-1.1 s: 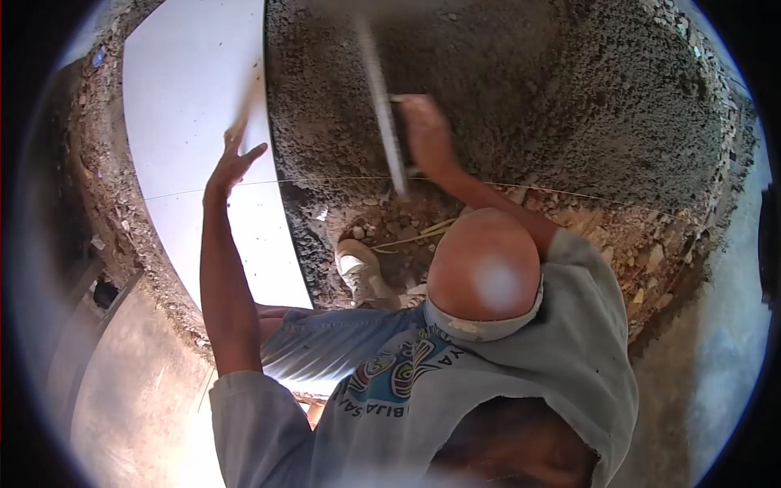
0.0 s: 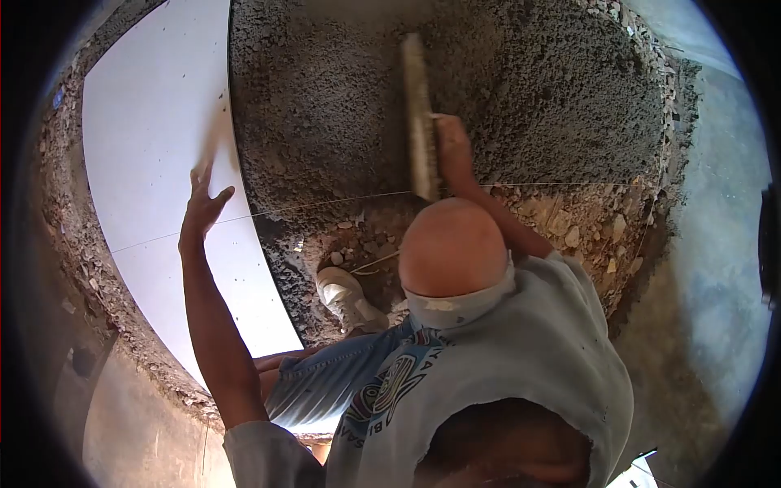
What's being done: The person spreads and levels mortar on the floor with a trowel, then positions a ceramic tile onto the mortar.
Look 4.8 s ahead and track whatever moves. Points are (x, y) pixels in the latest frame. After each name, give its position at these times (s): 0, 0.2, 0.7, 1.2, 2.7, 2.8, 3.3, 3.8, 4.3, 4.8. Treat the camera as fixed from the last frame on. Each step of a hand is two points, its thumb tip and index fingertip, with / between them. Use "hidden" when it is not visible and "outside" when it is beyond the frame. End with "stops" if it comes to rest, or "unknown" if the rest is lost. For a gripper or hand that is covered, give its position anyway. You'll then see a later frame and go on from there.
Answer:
long rectangular trowel with white handle: (420, 118) (518, 118) (462, 114) (558, 104) (571, 46) (580, 56) (464, 25) (345, 168) (295, 91) (314, 54)
left hand: (233, 190)/(210, 159) (233, 185)/(210, 158) (170, 183)/(151, 171) (276, 389)/(238, 373) (259, 417)/(211, 410) (256, 419)/(211, 413) (233, 403)/(189, 398) (285, 473)/(268, 465) (333, 359)/(320, 351) (339, 338)/(325, 331)
right hand: (444, 122)/(434, 118) (526, 127)/(520, 119) (485, 128)/(476, 114) (578, 116)/(570, 110) (588, 56)/(579, 53) (597, 64)/(591, 61) (487, 25)/(486, 18) (378, 166)/(359, 154) (313, 71)/(309, 67) (330, 36)/(324, 31)

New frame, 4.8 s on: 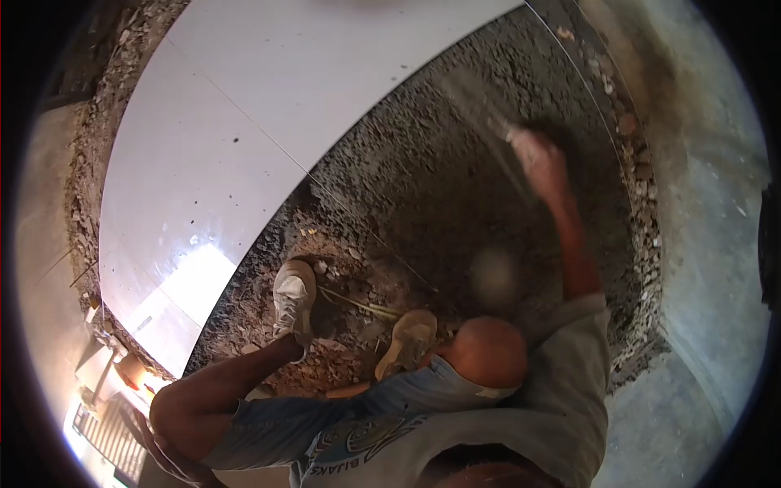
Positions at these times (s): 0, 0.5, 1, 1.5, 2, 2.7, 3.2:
long rectangular trowel with white handle: (493, 138) (514, 99) (500, 60) (543, 126) (545, 130) (568, 217) (604, 310)
left hand: (287, 341)/(274, 320) (293, 345)/(278, 324) (297, 342)/(282, 319) (288, 349)/(274, 324) (193, 418)/(166, 382) (172, 427)/(129, 379) (155, 345)/(120, 297)
right hand: (517, 145)/(516, 134) (533, 98)/(533, 96) (523, 60)/(514, 59) (560, 137)/(549, 132) (562, 145)/(551, 138) (579, 239)/(574, 230) (607, 319)/(609, 313)

